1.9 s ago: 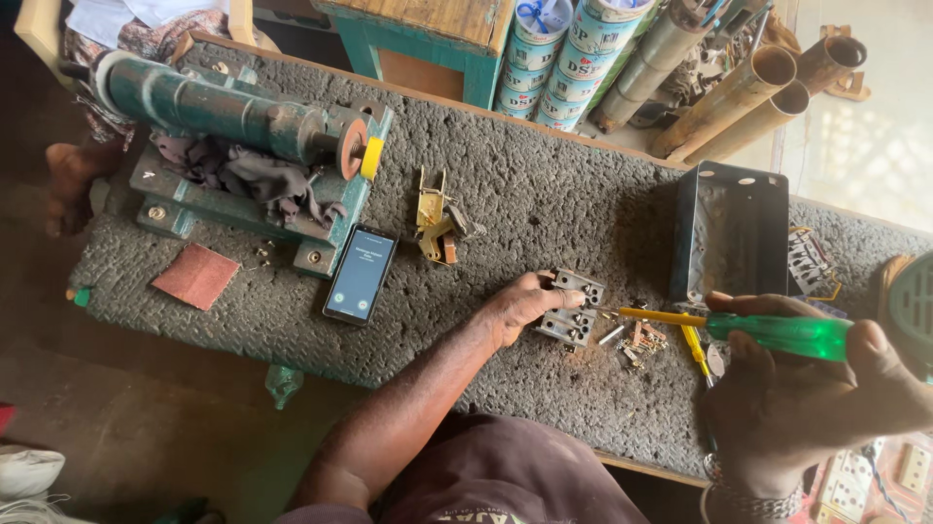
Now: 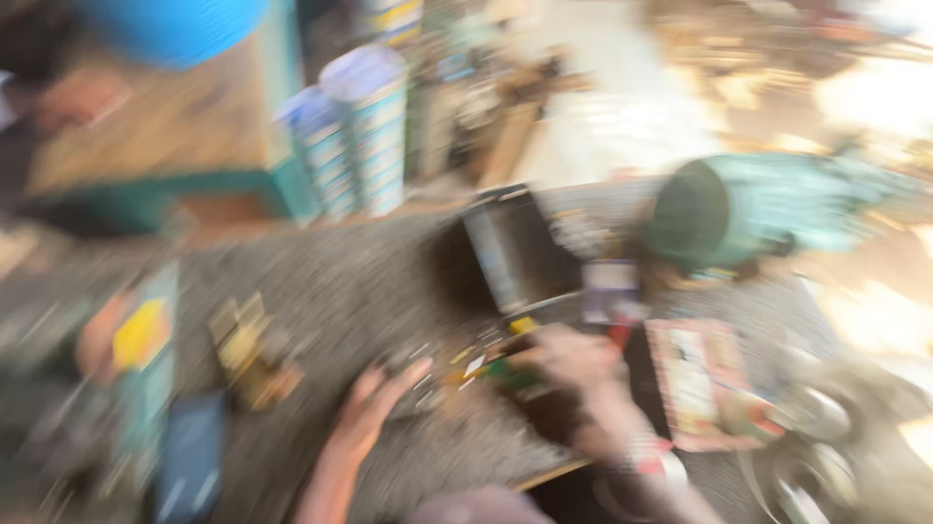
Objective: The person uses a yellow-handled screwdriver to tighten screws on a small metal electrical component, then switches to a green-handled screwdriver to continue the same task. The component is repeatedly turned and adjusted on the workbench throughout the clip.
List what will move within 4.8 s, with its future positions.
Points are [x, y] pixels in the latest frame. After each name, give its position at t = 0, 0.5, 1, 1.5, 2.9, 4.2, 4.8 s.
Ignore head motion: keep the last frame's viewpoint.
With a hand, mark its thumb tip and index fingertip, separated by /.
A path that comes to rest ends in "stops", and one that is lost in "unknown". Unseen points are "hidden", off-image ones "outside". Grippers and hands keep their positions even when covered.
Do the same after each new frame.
green-handled screwdriver with yellow shaft: [493, 373] [494, 367] [494, 362] [495, 355] [480, 397] [448, 409] [588, 334]
small metal electrical terminal block: [410, 386] [420, 368] [431, 351] [441, 334] [393, 360] [391, 365] [401, 362]
right hand: [525, 409]/[507, 363] [456, 391]/[419, 355] [532, 378]/[498, 344] [515, 367]/[496, 358] [547, 382]/[494, 378] [472, 401]/[472, 371] [583, 324]/[598, 289]

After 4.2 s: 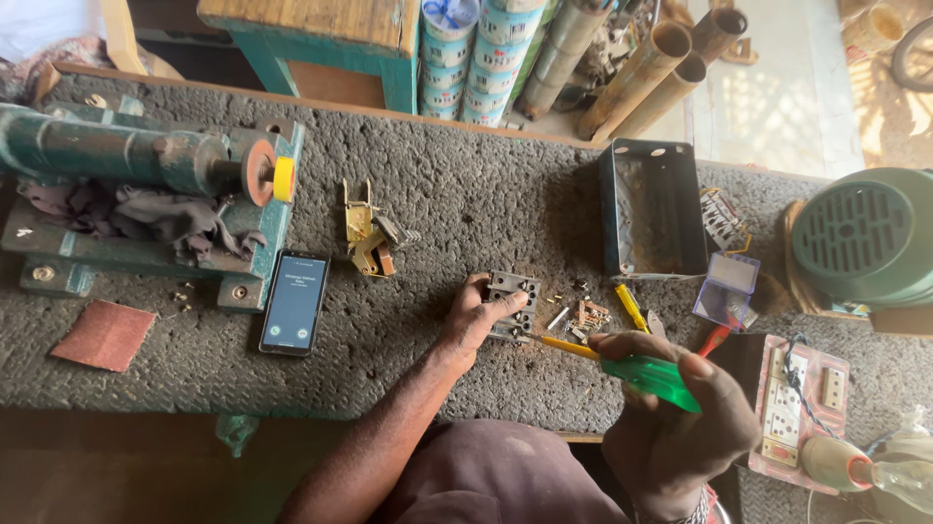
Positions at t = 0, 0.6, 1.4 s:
green-handled screwdriver with yellow shaft: [618, 367] [751, 333] [726, 388]
small metal electrical terminal block: [512, 306] [523, 306] [531, 302]
left hand: [521, 296]/[513, 286] [516, 299]/[519, 303] [524, 322]/[514, 297]
right hand: [660, 366]/[657, 335] [742, 320]/[777, 287] [560, 307]/[564, 278]

